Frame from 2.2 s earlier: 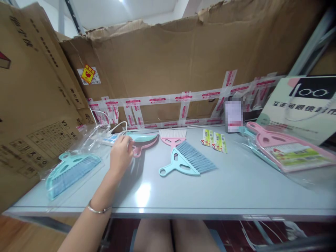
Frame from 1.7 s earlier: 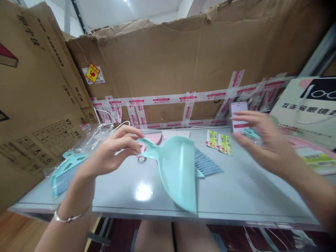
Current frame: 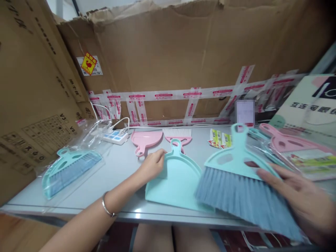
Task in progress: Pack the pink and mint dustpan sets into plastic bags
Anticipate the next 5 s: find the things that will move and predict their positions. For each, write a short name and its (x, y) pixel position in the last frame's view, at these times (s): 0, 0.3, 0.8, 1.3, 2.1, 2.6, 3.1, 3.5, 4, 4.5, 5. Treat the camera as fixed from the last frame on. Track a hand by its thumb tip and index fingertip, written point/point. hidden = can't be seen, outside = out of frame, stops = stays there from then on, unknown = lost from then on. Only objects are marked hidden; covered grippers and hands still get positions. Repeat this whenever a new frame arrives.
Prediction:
mint dustpan: (176, 182) (157, 192) (176, 188) (184, 186) (181, 185) (175, 171) (174, 166) (173, 165) (170, 163) stops
mint brush with blue bristles: hidden (191, 178) (179, 181) (181, 180) (179, 179) (172, 167) (171, 162) (173, 161) (170, 158) stops
green and yellow label card: (226, 141) (226, 141) (226, 141) (226, 141) (226, 141) (226, 141) (215, 141) (204, 141) (166, 166) (165, 166) (174, 167)
left hand: (163, 155)/(169, 158) (165, 160)/(166, 166) (164, 161)/(161, 166) (168, 160)/(165, 167) (173, 163)/(164, 163) (165, 153)/(162, 154) (163, 151)/(160, 150) (170, 149)/(171, 139) (160, 159)/(165, 161) (130, 130)/(130, 128) (99, 137)/(96, 134)

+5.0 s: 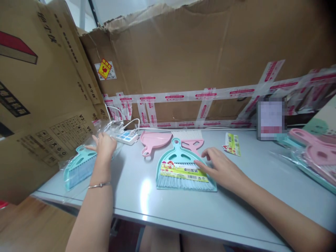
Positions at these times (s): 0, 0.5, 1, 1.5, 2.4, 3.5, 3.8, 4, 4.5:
mint dustpan: (184, 169) (187, 172) (210, 171) (202, 180) (198, 166) (193, 155) (193, 153) stops
mint brush with blue bristles: (182, 162) (186, 163) (211, 166) (201, 176) (195, 162) (192, 155) (191, 152) stops
green and yellow label card: (184, 172) (189, 167) (215, 162) (201, 173) (195, 165) (195, 152) (197, 146) (195, 145) (192, 147)
clear plastic bag: (108, 131) (138, 118) (157, 139) (178, 136) (187, 144) (196, 142) (195, 141) (192, 141) (190, 144)
left hand: (111, 136)/(109, 134) (137, 132)/(141, 125) (162, 152)/(167, 146) (164, 155)/(180, 153) (203, 215)/(199, 195) (177, 160)/(174, 164) (173, 151)/(169, 150) (171, 146)/(167, 142) (172, 147)/(168, 147)
right hand: (195, 161)/(201, 162) (196, 159)/(204, 164) (221, 160)/(212, 152) (206, 164)/(204, 159) (200, 161)/(210, 162) (206, 159)/(200, 160) (205, 159)/(199, 153) (202, 155)/(197, 155) (205, 153)/(196, 149)

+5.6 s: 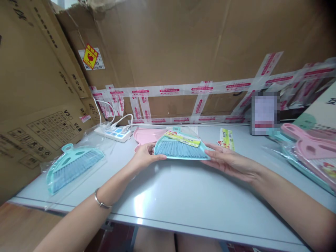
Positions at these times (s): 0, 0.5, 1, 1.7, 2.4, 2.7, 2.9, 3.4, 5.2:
mint dustpan: (181, 147) (180, 149) (177, 144) (183, 146) (181, 152) (184, 155) (185, 154) (185, 153) hidden
mint brush with blue bristles: (180, 145) (180, 147) (177, 143) (182, 144) (181, 149) (183, 151) (183, 150) (183, 150) hidden
green and yellow label card: (183, 139) (183, 140) (180, 137) (182, 139) (184, 144) (185, 150) (185, 149) (184, 148) hidden
clear plastic bag: (181, 140) (181, 142) (178, 141) (183, 142) (182, 148) (184, 153) (184, 154) (185, 154) hidden
left hand: (168, 157)/(165, 149) (168, 156)/(162, 144) (165, 148)/(158, 146) (162, 156)/(166, 150) (166, 168)/(169, 173) (173, 172)/(174, 175) (172, 167)/(169, 170) (172, 173)/(165, 174) (147, 143)/(142, 137)
right hand: (202, 151)/(195, 144) (201, 149)/(201, 151) (196, 154)/(206, 158) (205, 159)/(214, 170) (199, 169)/(198, 173) (204, 171)/(207, 175) (202, 165)/(207, 170) (203, 159)/(212, 163) unknown

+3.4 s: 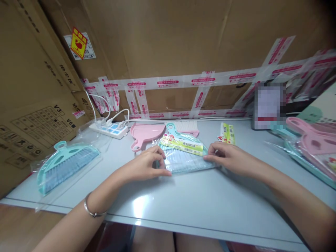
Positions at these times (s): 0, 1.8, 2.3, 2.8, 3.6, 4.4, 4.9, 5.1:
mint dustpan: (184, 150) hidden (327, 134) stops
mint brush with blue bristles: (182, 146) hidden (326, 132) stops
green and yellow label card: (183, 145) hidden (333, 138) stops
clear plastic bag: (184, 151) hidden (320, 138) stops
pink dustpan: (146, 132) (146, 130) (142, 129) (174, 176) (180, 172) (179, 179) (183, 165) (172, 159)
pink brush with white bristles: (187, 130) (187, 130) (187, 130) (187, 130) (182, 133) (202, 124) (252, 129) (211, 158)
left hand: (170, 172)/(163, 173) (144, 140)/(139, 133) (131, 131)/(129, 129) (131, 135)/(132, 122) (166, 156)/(169, 144) (165, 159)/(170, 148) (167, 145)/(165, 136) (166, 145)/(166, 139)

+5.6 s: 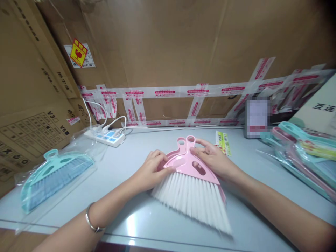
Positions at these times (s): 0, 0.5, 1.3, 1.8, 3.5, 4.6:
pink dustpan: (181, 175) (191, 180) (183, 180) (191, 188) (178, 176) (176, 175)
pink brush with white bristles: (192, 178) (179, 169) (178, 171) (189, 178) (173, 169) (172, 164)
green and yellow label card: (223, 143) (223, 143) (223, 143) (223, 143) hidden (174, 174)
left hand: (175, 168)/(170, 167) (168, 156)/(166, 158) (167, 163)/(167, 159) (175, 169)/(173, 162) (168, 169)/(166, 152) (162, 175)/(160, 171)
right hand: (188, 147)/(187, 142) (189, 152)/(186, 147) (185, 159)/(174, 157) (178, 151)/(182, 148) unknown

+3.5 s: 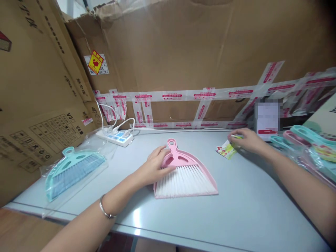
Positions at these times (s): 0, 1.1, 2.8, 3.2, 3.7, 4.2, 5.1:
pink dustpan: (184, 175) (183, 174) (187, 174) (193, 178) (222, 178) (226, 195) (206, 196)
pink brush with white bristles: (179, 168) (178, 164) (183, 168) (187, 170) (215, 170) (217, 183) (198, 185)
green and yellow label card: hidden (180, 172) (188, 179) (188, 179) (221, 182) (229, 201) (206, 201)
clear plastic bag: (97, 145) (97, 145) (92, 144) (94, 128) (175, 150) (169, 149) (180, 149)
left hand: (174, 168)/(172, 152) (169, 173)/(167, 170) (100, 155)/(98, 151) (107, 136)/(108, 136) (162, 162)/(163, 148) (159, 155)/(157, 156) (166, 155)/(166, 157)

